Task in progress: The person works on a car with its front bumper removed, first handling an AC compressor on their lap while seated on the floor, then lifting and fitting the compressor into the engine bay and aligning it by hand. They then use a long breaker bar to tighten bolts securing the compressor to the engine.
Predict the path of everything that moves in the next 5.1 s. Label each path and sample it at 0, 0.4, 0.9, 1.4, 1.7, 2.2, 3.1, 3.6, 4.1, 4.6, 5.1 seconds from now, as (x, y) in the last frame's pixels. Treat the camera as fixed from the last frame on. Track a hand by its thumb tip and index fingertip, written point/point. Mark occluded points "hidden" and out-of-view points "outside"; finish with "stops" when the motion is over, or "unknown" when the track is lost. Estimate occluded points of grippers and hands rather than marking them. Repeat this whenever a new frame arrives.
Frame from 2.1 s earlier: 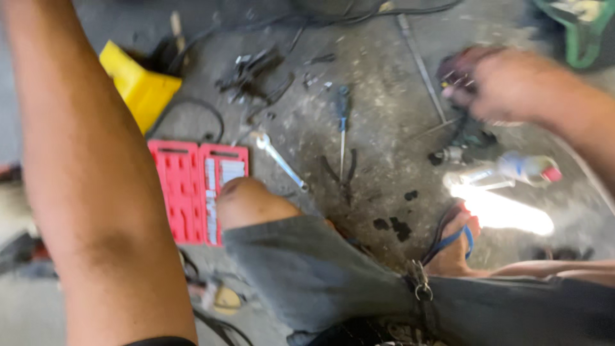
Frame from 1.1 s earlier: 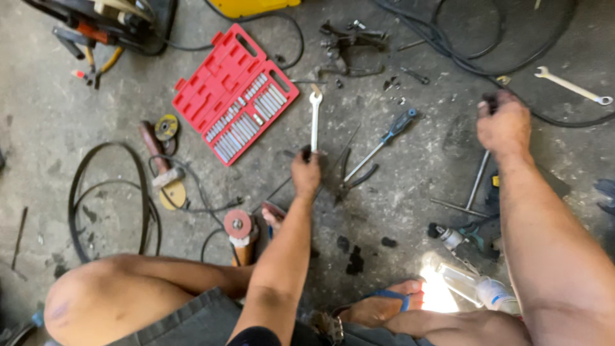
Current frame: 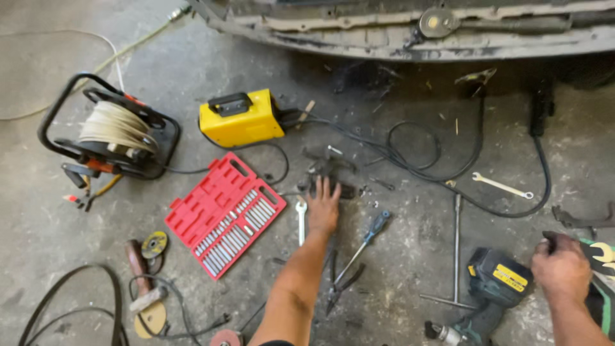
small dark metal part: (552, 240) (526, 234) (521, 229) (539, 239) (564, 253) (466, 235) (459, 203) (468, 212) (479, 221) (474, 222) (588, 251)
small steel bolt: hidden hidden hidden hidden hidden (369, 237) (258, 258) (330, 256) (415, 254) (372, 134) outside
left hand: (335, 202)/(338, 181) (333, 213)/(336, 188) (332, 215)/(335, 189) (342, 197)/(341, 175) (395, 194)/(386, 179) (381, 233)/(375, 231) (266, 264)/(261, 254) (293, 257)/(292, 250) (418, 237)/(422, 241) (382, 133)/(385, 144) outside/(319, 4)
right hand: (540, 241)/(548, 239) (519, 234)/(525, 229) (517, 230)/(520, 227) (533, 241)/(536, 237) (557, 256)/(564, 254) (456, 241)/(459, 225) (446, 214)/(448, 203) unknown

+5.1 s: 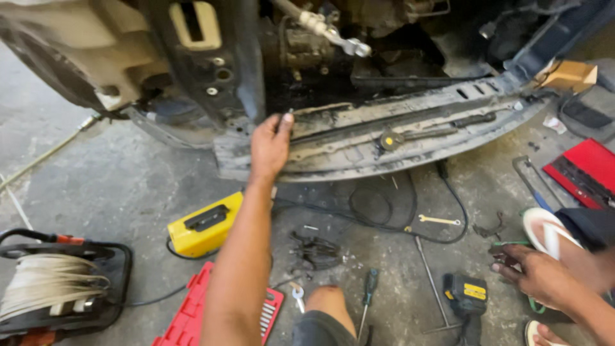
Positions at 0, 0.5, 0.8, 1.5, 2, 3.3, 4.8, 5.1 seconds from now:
small dark metal part: (504, 257) (477, 215) (415, 124) hidden hidden hidden hidden hidden
small steel bolt: (289, 112) (305, 129) (299, 128) (297, 161) hidden (292, 105) hidden hidden
left hand: (290, 113)/(286, 127) (309, 132)/(300, 137) (302, 133)/(295, 133) (295, 166)/(288, 159) (282, 191)/(276, 185) (293, 112)/(287, 105) (307, 92)/(301, 93) (321, 99)/(310, 83)
right hand: (493, 268)/(496, 255) (469, 220)/(467, 201) (409, 135)/(408, 122) (375, 134)/(370, 130) (411, 78)/(389, 98) (344, 50)/(343, 47) (291, 70)/(287, 64) (289, 69)/(286, 63)

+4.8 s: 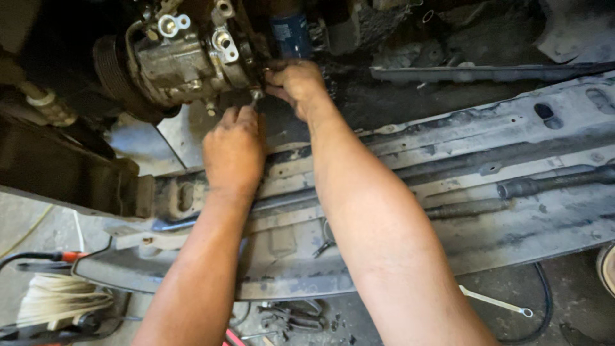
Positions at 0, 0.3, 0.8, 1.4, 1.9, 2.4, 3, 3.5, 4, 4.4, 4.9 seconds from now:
left hand: (262, 118)/(251, 120) (278, 129)/(260, 106) (267, 124)/(253, 113) (268, 120)/(257, 112) (265, 108)/(254, 112) (259, 97)/(245, 120) (265, 88)/(252, 96) (257, 88)/(272, 105) (264, 97)/(274, 115) stops
right hand: (267, 73)/(265, 63) (264, 72)/(264, 62) (263, 75)/(260, 64) (262, 69)/(253, 67) (262, 62)/(255, 65) (260, 63)/(253, 67) (261, 60)/(252, 67) (259, 56)/(246, 64) (256, 55)/(243, 64) (254, 47)/(235, 59) (254, 51)/(243, 53)

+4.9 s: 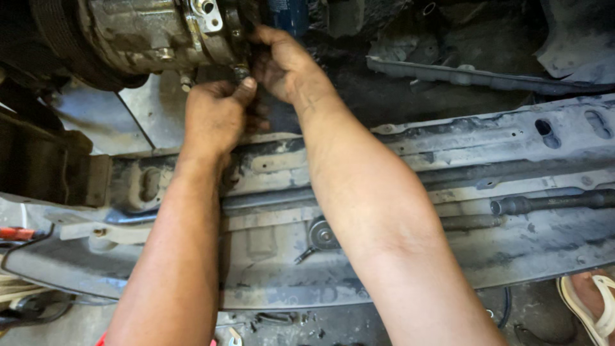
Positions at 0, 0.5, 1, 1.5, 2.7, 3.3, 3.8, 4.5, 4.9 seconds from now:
left hand: (252, 79)/(257, 99) (249, 76)/(258, 93) (252, 69)/(252, 91) (266, 66)/(250, 88) (258, 60)/(259, 85) (257, 61)/(268, 87) (257, 59)/(263, 78) (254, 59)/(245, 81) (259, 64)/(257, 86)
right hand: (244, 21)/(231, 21) (246, 29)/(232, 30) (251, 31)/(237, 31) (258, 25)/(243, 29) (262, 25)/(248, 27) (257, 19)/(242, 22) (262, 21)/(246, 25) (260, 23)/(246, 25) (257, 26)/(244, 26)

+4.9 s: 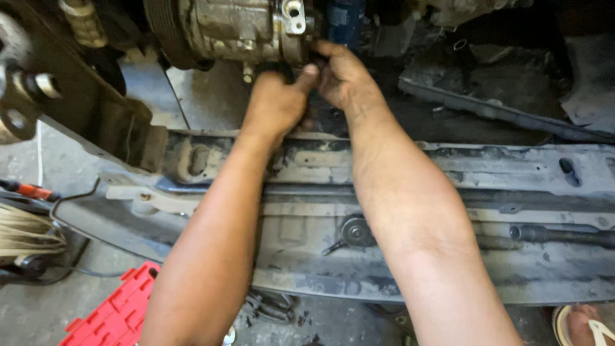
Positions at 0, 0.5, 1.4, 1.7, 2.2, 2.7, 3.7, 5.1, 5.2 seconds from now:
left hand: (311, 73)/(303, 92) (307, 68)/(298, 81) (307, 77)/(300, 91) (305, 76)/(300, 91) (303, 80)/(295, 87) (307, 75)/(301, 89) (308, 74)/(292, 85) stops

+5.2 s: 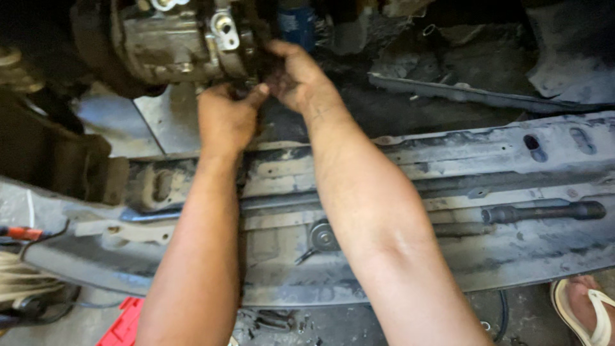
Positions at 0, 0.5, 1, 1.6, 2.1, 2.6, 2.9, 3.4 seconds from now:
compressor mounting bolt: (250, 85) (239, 91) hidden hidden hidden hidden hidden hidden
left hand: (265, 86)/(256, 96) (253, 94)/(244, 109) (242, 90)/(248, 98) (249, 96)/(236, 105) (246, 91)/(240, 95) (248, 88)/(237, 96) (251, 98)/(235, 104) (247, 89)/(236, 97)
right hand: (263, 41)/(249, 44) (250, 52)/(246, 57) (248, 60)/(242, 63) (251, 59)/(242, 61) (248, 57)/(241, 59) (253, 55)/(240, 58) (249, 53)/(237, 57) (246, 53)/(235, 56)

